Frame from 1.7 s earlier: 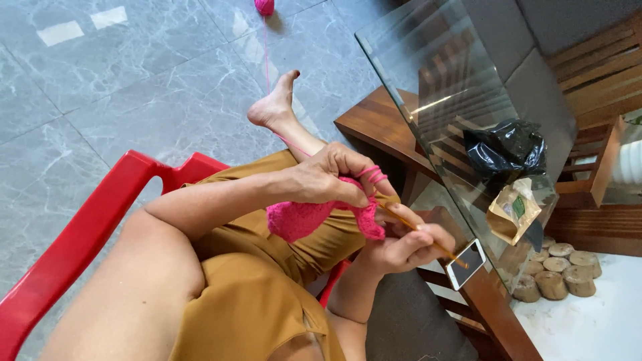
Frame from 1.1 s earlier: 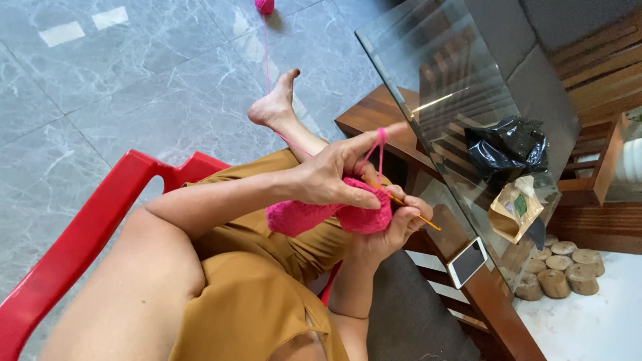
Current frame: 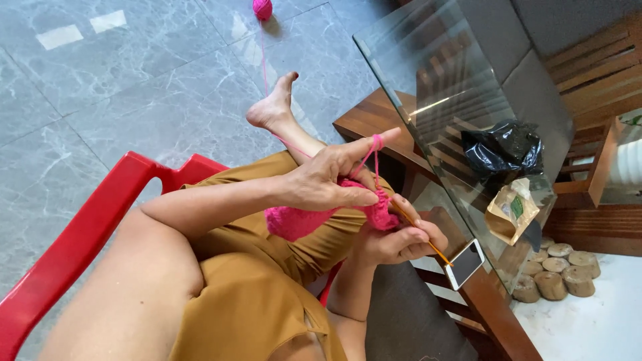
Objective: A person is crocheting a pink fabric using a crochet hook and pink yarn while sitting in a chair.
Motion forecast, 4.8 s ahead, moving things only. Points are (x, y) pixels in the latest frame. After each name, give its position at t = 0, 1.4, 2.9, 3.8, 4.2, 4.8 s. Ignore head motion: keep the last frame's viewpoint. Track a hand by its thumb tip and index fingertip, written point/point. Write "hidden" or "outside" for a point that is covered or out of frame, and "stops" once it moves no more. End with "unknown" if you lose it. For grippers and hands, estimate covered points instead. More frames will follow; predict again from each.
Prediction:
pink crocheted fabric with working yarn: (323, 214) (320, 215) (339, 214) (342, 214) (341, 211) (333, 216)
orange crochet hook: (417, 229) (409, 225) (404, 199) (398, 205) (408, 222) (409, 233)
left hand: (375, 199)/(399, 130) (360, 199)/(399, 180) (382, 197)/(404, 145) (379, 190)/(397, 146) (373, 184)/(395, 145) (368, 203)/(399, 172)
right hand: (431, 243)/(425, 227) (431, 238)/(425, 233) (396, 200)/(397, 192) (403, 236)/(406, 213) (411, 228)/(413, 220) (411, 244)/(419, 241)

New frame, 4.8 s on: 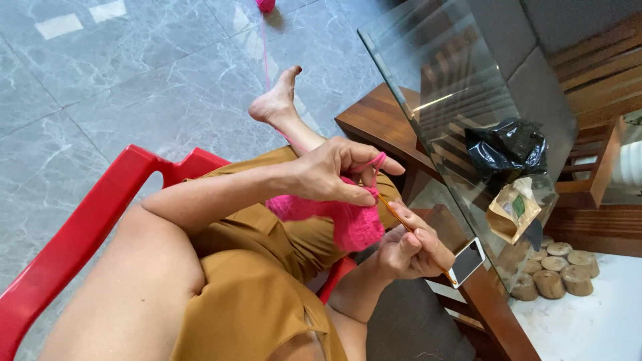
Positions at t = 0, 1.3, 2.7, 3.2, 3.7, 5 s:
pink crocheted fabric with working yarn: (336, 214) (314, 158) (356, 202) (356, 189) (344, 213) (352, 197)
orange crochet hook: (412, 232) (405, 202) (434, 212) (421, 203) (430, 219) (425, 220)
left hand: (372, 201)/(404, 170) (380, 180)/(389, 170) (226, 62)/(252, 27) (302, 67)/(330, 45) (338, 180)/(323, 187) (362, 147)/(357, 167)
right hand: (414, 243)/(422, 239) (403, 198)/(402, 195) (437, 209)/(430, 213) (425, 197)/(419, 202) (436, 220)/(434, 221) (429, 218)/(427, 216)

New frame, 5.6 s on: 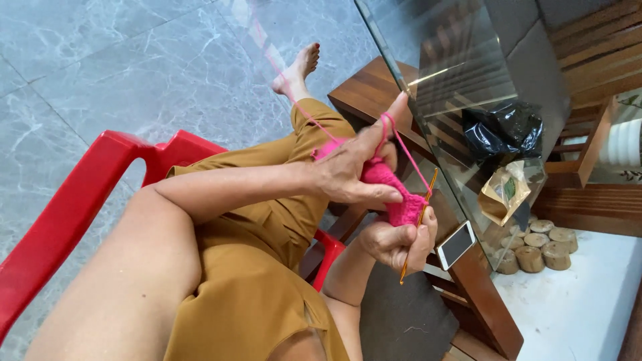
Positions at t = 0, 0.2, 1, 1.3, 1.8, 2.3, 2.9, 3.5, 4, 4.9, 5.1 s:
pink crocheted fabric with working yarn: (383, 185) (367, 205) (350, 207) (360, 206) (364, 189) (331, 214) (326, 208) (345, 207) (337, 218) (332, 209) (336, 210)
orange crochet hook: (419, 223) (427, 214) (434, 218) (436, 232) (401, 250) (388, 210) (418, 234) (424, 226) (415, 203) (400, 215) (402, 209)
left hand: (401, 205)/(415, 124) (394, 207)/(403, 107) (379, 207)/(408, 112) (376, 205)/(407, 112) (380, 191)/(405, 123) (389, 197)/(400, 113) (367, 195)/(411, 121) (356, 185)/(425, 163) (374, 187)/(423, 138) (390, 193)/(417, 128) (390, 199)/(421, 141)
right hand: (415, 234)/(428, 230) (440, 241)/(439, 232) (449, 227)/(440, 217) (447, 235)/(437, 229) (400, 242)/(403, 239) (384, 209)/(387, 210) (434, 250)/(423, 236) (430, 224)/(422, 219) (433, 207)/(421, 202) (396, 219)/(407, 217) (399, 209)/(407, 210)

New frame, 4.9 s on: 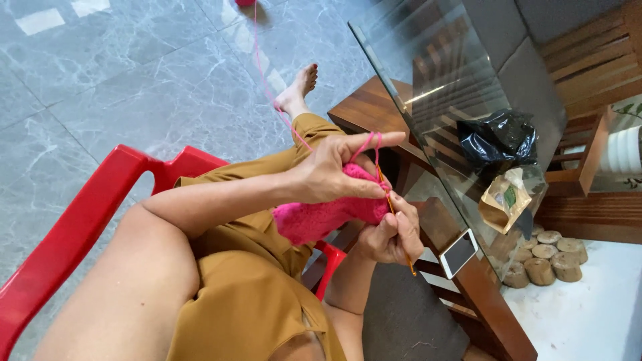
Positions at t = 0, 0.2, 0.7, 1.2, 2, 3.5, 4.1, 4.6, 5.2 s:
pink crocheted fabric with working yarn: (329, 213) (333, 214) (328, 219) (322, 219) (318, 212) (337, 222) (346, 221) (343, 224) (337, 225)
orange crochet hook: (395, 218) (396, 212) (396, 218) (393, 221) (420, 237) (394, 212) (422, 229) (414, 236) (418, 251)
left hand: (382, 195)/(404, 133) (383, 200)/(408, 145) (379, 208)/(393, 130) (378, 210)/(400, 133) (366, 201)/(408, 152) (378, 198)/(404, 155) (380, 197)/(407, 144) (373, 191)/(395, 184) (375, 197)/(379, 201)
right hand: (391, 221)/(402, 220) (393, 212)/(402, 213) (389, 217)/(398, 219) (389, 207)/(397, 214) (426, 242)/(427, 234) (387, 202)/(395, 199) (408, 235)/(417, 220) (429, 255)/(415, 222) (428, 252)/(427, 250)

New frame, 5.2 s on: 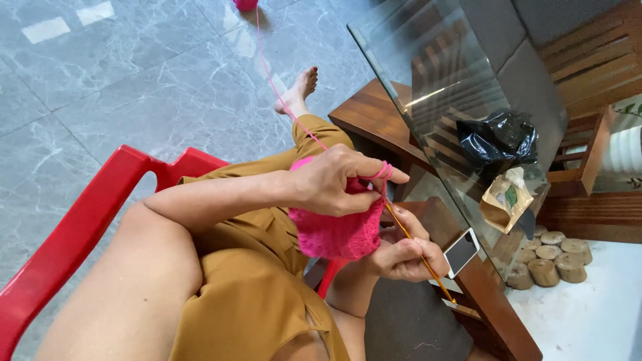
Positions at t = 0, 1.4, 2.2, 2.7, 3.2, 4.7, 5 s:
pink crocheted fabric with working yarn: (336, 223) (349, 228) (343, 217) (325, 199) (321, 203) (316, 200) (317, 215)
orange crochet hook: (416, 249) (407, 206) (390, 179) (382, 168) (390, 188) (359, 176) (363, 184)
left hand: (373, 195)/(377, 199) (384, 198)/(402, 172) (368, 188)/(385, 143) (343, 176)/(358, 139) (337, 172)/(349, 151) (335, 172)/(341, 141) (349, 178)/(362, 134)
right hand: (426, 250)/(426, 248) (421, 209)/(416, 204) (409, 177)/(393, 173) (396, 162)/(387, 162) (397, 187)/(396, 184) (367, 170)/(361, 174) (367, 175)/(365, 179)

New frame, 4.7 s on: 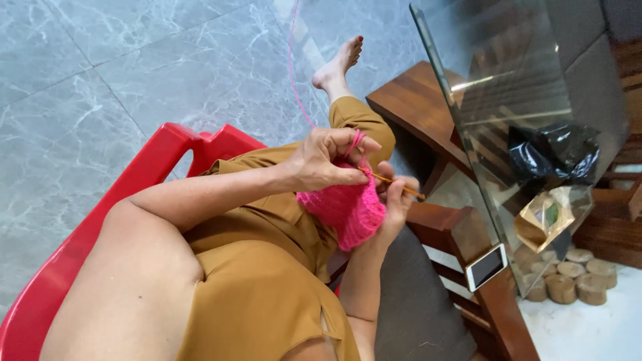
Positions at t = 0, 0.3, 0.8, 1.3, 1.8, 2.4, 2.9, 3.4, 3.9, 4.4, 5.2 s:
pink crocheted fabric with working yarn: (344, 208) (344, 227) (357, 232) (361, 230) (347, 226) (332, 233) (321, 219) (342, 145) (341, 211) (348, 199) (344, 209)
orange crochet hook: (393, 185) (398, 197) (405, 197) (427, 224) (432, 243) (429, 257) (442, 246) (424, 206) (425, 193) (407, 199) (445, 213)
left hand: (368, 182)/(379, 148) (384, 192)/(405, 143) (397, 194)/(418, 138) (396, 205)/(425, 138) (387, 201)/(425, 155) (387, 211)/(421, 184) (370, 224)/(411, 212) (413, 187)/(406, 188) (387, 199)/(412, 114) (390, 186)/(405, 101) (393, 205)/(440, 149)
right hand: (402, 180)/(395, 182) (403, 188)/(401, 193) (404, 196)/(405, 192) (422, 245)/(418, 211) (444, 265)/(422, 223) (435, 273)/(437, 247) (447, 257)/(445, 243) (433, 207)/(423, 206) (432, 191)/(430, 192) (403, 204)/(397, 207) (464, 218)/(454, 209)

